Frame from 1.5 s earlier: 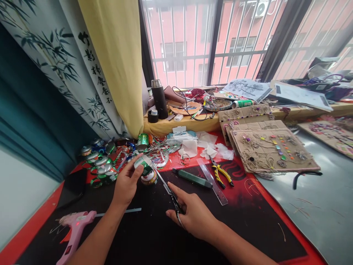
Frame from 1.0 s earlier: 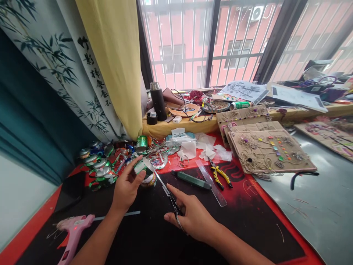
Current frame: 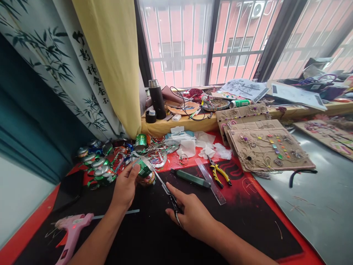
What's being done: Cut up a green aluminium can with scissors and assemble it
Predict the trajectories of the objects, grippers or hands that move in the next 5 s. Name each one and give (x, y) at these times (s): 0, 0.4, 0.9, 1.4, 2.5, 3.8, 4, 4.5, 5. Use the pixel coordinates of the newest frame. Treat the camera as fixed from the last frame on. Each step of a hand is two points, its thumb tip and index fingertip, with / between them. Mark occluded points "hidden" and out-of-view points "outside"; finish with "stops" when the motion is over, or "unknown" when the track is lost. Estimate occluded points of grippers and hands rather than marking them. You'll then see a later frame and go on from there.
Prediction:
left hand: (140, 163)/(144, 162) (140, 163)/(146, 160) (149, 169)/(143, 153) (147, 167)/(142, 158) (143, 163)/(144, 165) (143, 163)/(147, 171) (142, 162)/(147, 172) (139, 161)/(145, 158) (149, 167)/(144, 157)

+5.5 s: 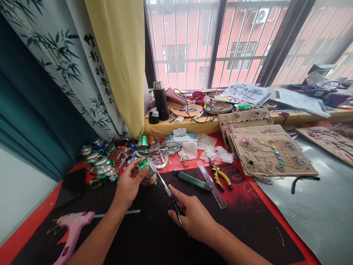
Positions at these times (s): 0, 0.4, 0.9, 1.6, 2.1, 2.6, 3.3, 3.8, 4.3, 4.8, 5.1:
left hand: (148, 166)/(145, 159) (148, 164)/(145, 161) (147, 164)/(146, 163) (145, 162)/(146, 167) (144, 162)/(146, 166) (142, 161)/(146, 167) (148, 166)/(144, 153) (150, 167)/(147, 157) (148, 166)/(147, 156) stops

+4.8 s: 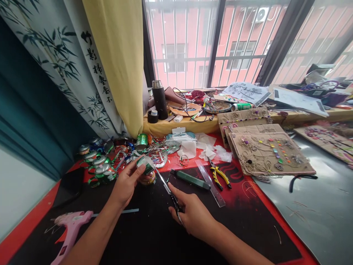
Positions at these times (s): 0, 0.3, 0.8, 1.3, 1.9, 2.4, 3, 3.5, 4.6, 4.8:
left hand: (146, 164)/(145, 156) (146, 164)/(145, 156) (146, 164)/(147, 161) (147, 164)/(149, 166) (145, 162)/(149, 169) stops

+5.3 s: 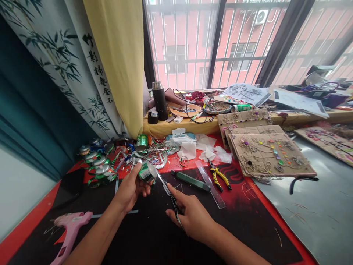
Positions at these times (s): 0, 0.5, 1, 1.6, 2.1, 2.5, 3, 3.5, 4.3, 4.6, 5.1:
right hand: (168, 214)/(166, 185) (168, 212)/(166, 183) (167, 210)/(168, 181) (168, 209)/(169, 181) (167, 209)/(169, 180) (164, 214)/(168, 182) (161, 219)/(166, 183) (162, 217)/(166, 184) (162, 214)/(167, 183) (161, 213)/(168, 183) (160, 218)/(166, 184)

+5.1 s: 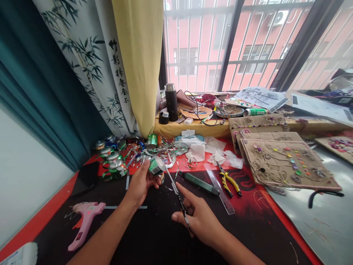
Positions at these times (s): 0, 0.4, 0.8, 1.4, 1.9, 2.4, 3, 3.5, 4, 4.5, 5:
green aluminium can piece: (157, 166) (158, 167) (158, 168) (160, 164) (161, 165) (161, 168) (158, 165) (158, 162) (154, 158) (153, 160) (158, 163)
left hand: (150, 158)/(158, 167) (151, 159)/(160, 170) (151, 159)/(160, 171) (163, 168)/(156, 158) (166, 171)/(156, 156) (167, 173)/(159, 158) (158, 165)/(155, 153) (158, 166)/(154, 156) (147, 160)/(148, 149) (147, 159)/(148, 153) (154, 164)/(153, 155)
right hand: (169, 216)/(175, 183) (171, 215)/(175, 183) (170, 217)/(174, 185) (173, 204)/(180, 179) (173, 205)/(179, 180) (174, 208)/(178, 181) (174, 208)/(178, 181) (173, 208)/(178, 181) (173, 212)/(173, 184) (171, 213)/(173, 183) (170, 214)/(175, 183)

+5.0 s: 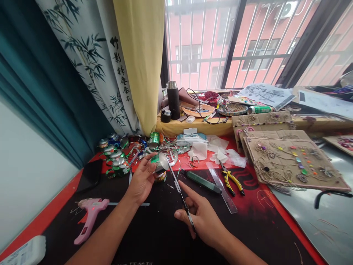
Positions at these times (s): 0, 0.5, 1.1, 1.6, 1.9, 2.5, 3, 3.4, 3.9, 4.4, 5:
green aluminium can piece: (160, 161) (161, 163) (162, 164) (154, 158) (153, 162) (150, 160) (150, 162) (153, 164) (157, 166) stops
black-handled scissors: (181, 194) (181, 193) (181, 192) (181, 192) (178, 197) (173, 203) (172, 209) (173, 206) stops
left hand: (156, 162)/(155, 153) (158, 163)/(156, 156) (159, 163)/(157, 157) (146, 156)/(147, 153) (144, 154)/(148, 152) (142, 155)/(146, 148) (143, 157)/(147, 149) (148, 160)/(151, 150) (153, 163)/(156, 152) stops
right hand: (172, 211)/(176, 181) (173, 210)/(177, 181) (172, 208)/(177, 181) (175, 208)/(177, 181) (173, 219)/(172, 186) (172, 228)/(167, 191) (170, 232)/(164, 196) (171, 225)/(166, 193) (170, 224)/(167, 194) (169, 223)/(166, 194) (168, 221)/(166, 195)

